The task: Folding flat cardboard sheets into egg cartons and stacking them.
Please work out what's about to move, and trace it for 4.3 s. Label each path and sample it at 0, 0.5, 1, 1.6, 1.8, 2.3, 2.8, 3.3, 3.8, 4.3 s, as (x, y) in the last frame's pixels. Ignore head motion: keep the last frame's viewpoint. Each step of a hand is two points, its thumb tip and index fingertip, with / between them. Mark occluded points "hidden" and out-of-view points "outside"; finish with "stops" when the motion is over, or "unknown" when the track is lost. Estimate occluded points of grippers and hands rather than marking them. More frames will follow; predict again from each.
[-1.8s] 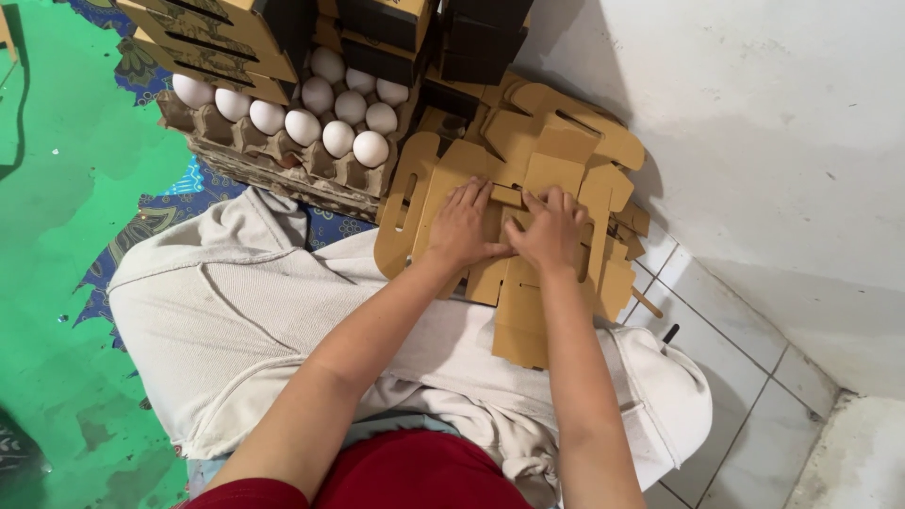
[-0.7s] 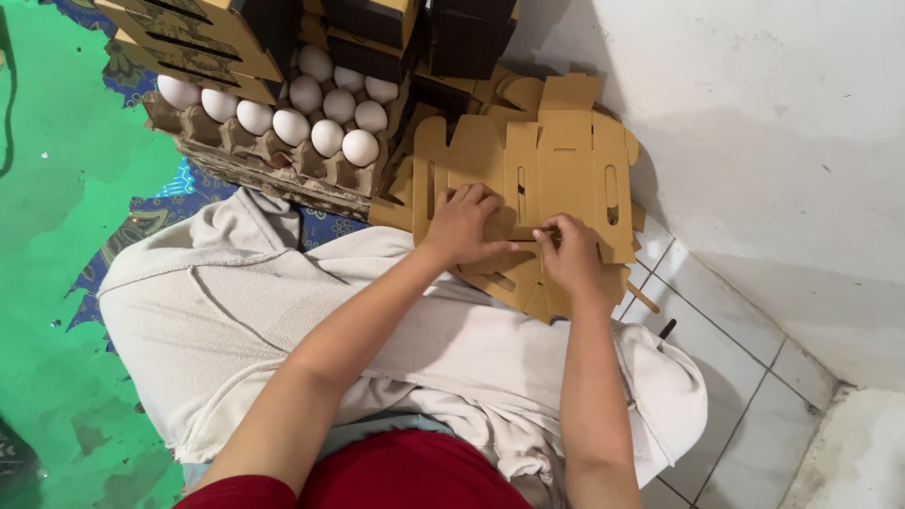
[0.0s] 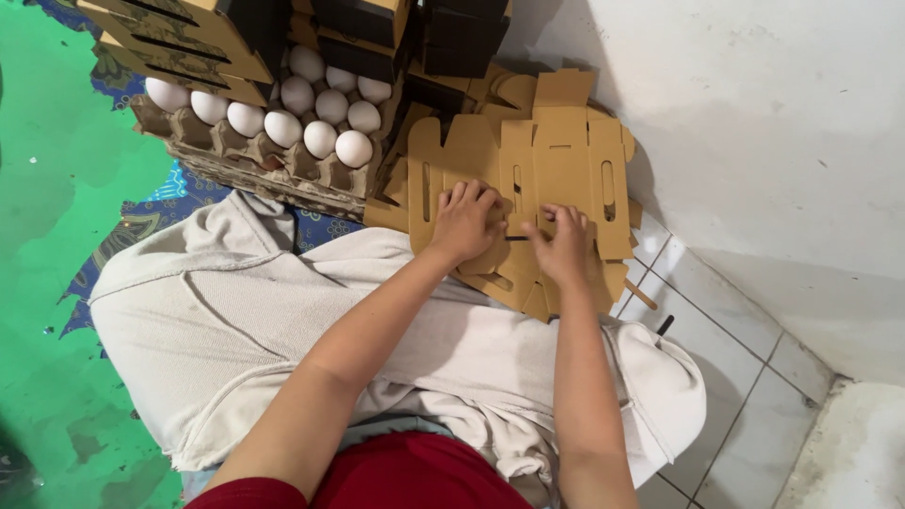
brown die-cut cardboard carton sheet: (518, 181) (516, 182) (517, 182) (515, 183) (516, 183) (517, 180) (554, 232) stops
left hand: (504, 227)/(497, 208) (474, 265)/(484, 213) (472, 215)/(473, 196) (445, 234)/(462, 203) (469, 232)/(463, 204) (451, 228)/(462, 206) (487, 267)/(508, 251) (493, 275)/(497, 209) stops
right hand: (522, 227)/(543, 211) (544, 217)/(534, 242) (515, 246)/(489, 213) (505, 254)/(493, 246) (487, 250)/(488, 242) (484, 235)/(502, 218) (548, 280)/(546, 273) (528, 209)/(543, 161) (538, 178)/(532, 198) (500, 196)/(525, 197)

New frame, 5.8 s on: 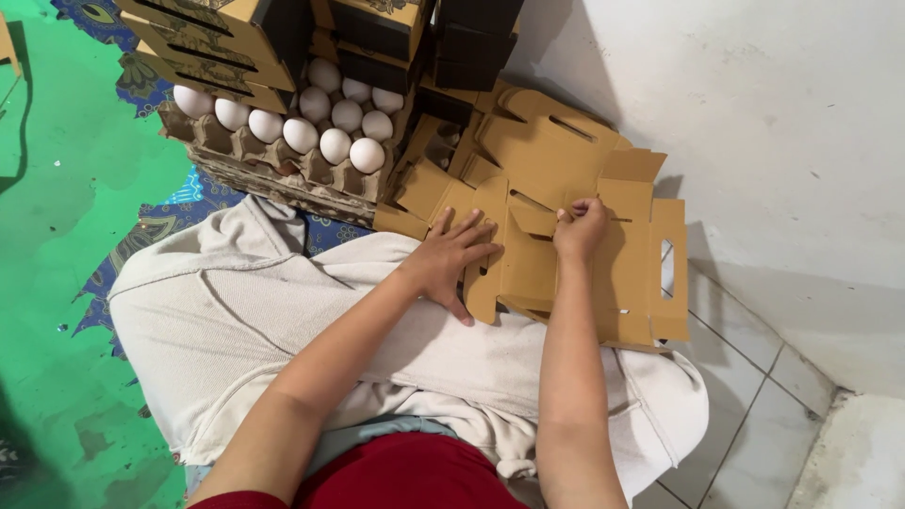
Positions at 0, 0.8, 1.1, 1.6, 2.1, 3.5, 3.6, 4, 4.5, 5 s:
brown die-cut cardboard carton sheet: (568, 252) (583, 236) (583, 236) (587, 236) (586, 236) (583, 262) (584, 262) (587, 264) (588, 239) (569, 193)
left hand: (468, 327)/(498, 248) (496, 244)/(493, 213) (489, 239)/(494, 209) (483, 227)/(498, 209) (493, 238)/(503, 216) (493, 240)/(500, 218) (494, 241)/(499, 219) (495, 241)/(499, 219) (483, 210)/(490, 192) (473, 225)/(479, 200)
right hand: (563, 211)/(578, 206) (489, 253)/(512, 239) (484, 249)/(511, 237) (517, 266)/(525, 232) (527, 214)/(535, 150) (520, 227)/(539, 224) (531, 233)/(553, 214) (680, 246)/(735, 244) (726, 247)/(736, 234) (690, 215)/(696, 212)

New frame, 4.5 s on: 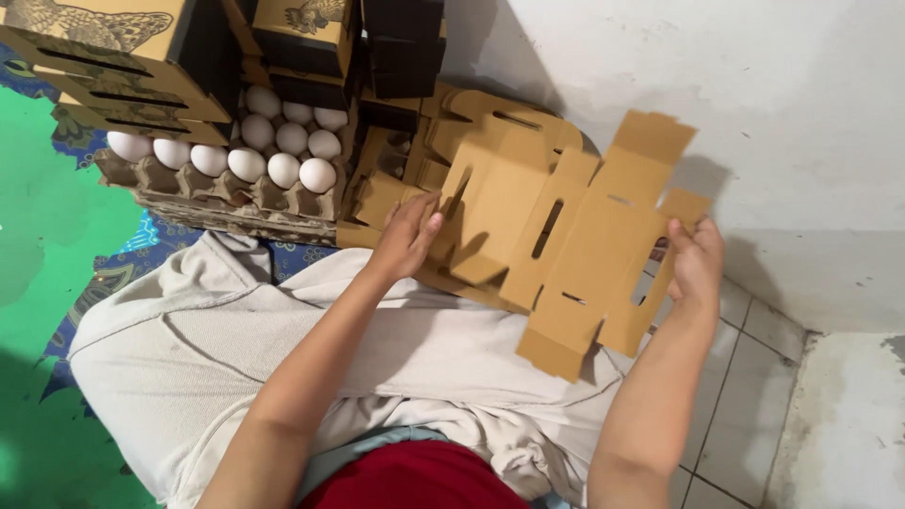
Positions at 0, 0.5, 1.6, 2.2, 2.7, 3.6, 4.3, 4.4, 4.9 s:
brown die-cut cardboard carton sheet: (546, 228) (521, 185) (464, 199) (468, 184) (478, 174) (477, 168) (445, 150) (443, 155) (448, 163)
left hand: (438, 214)/(444, 195) (430, 230)/(434, 204) (448, 245)/(443, 242) (476, 230)/(482, 239) (506, 223)/(504, 234) (509, 214)/(503, 224) (469, 222)/(473, 198) (435, 220)/(443, 208) (437, 217)/(434, 219)
right hand: (676, 216)/(684, 202) (639, 191)/(645, 187) (555, 300)/(553, 240) (538, 239)/(531, 235) (521, 239)/(521, 234) (513, 261)/(506, 240) (507, 222)/(520, 205) (507, 222)/(520, 201) (521, 213)/(535, 192)

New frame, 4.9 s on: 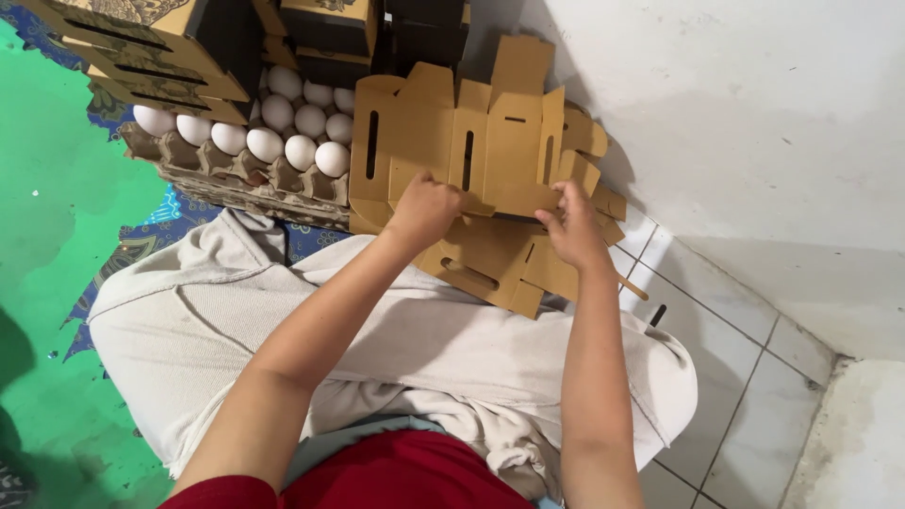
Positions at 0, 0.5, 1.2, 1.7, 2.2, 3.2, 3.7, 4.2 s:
brown die-cut cardboard carton sheet: (467, 156) (468, 157) (482, 155) (474, 158) (485, 155) (497, 151) (496, 154) (533, 155)
left hand: (451, 211)/(449, 212) (463, 208)/(457, 207) (480, 213)/(480, 208) (458, 225)/(482, 201) (474, 210)/(475, 207) (490, 227)/(493, 200) (516, 246)/(472, 196) (511, 232)/(469, 181)
right hand: (538, 212)/(555, 191) (550, 227)/(561, 209) (533, 213)/(531, 213) (534, 210)/(529, 206) (541, 208)/(542, 202) (521, 213)/(527, 208) (522, 211)/(528, 211) (509, 220)/(513, 220)

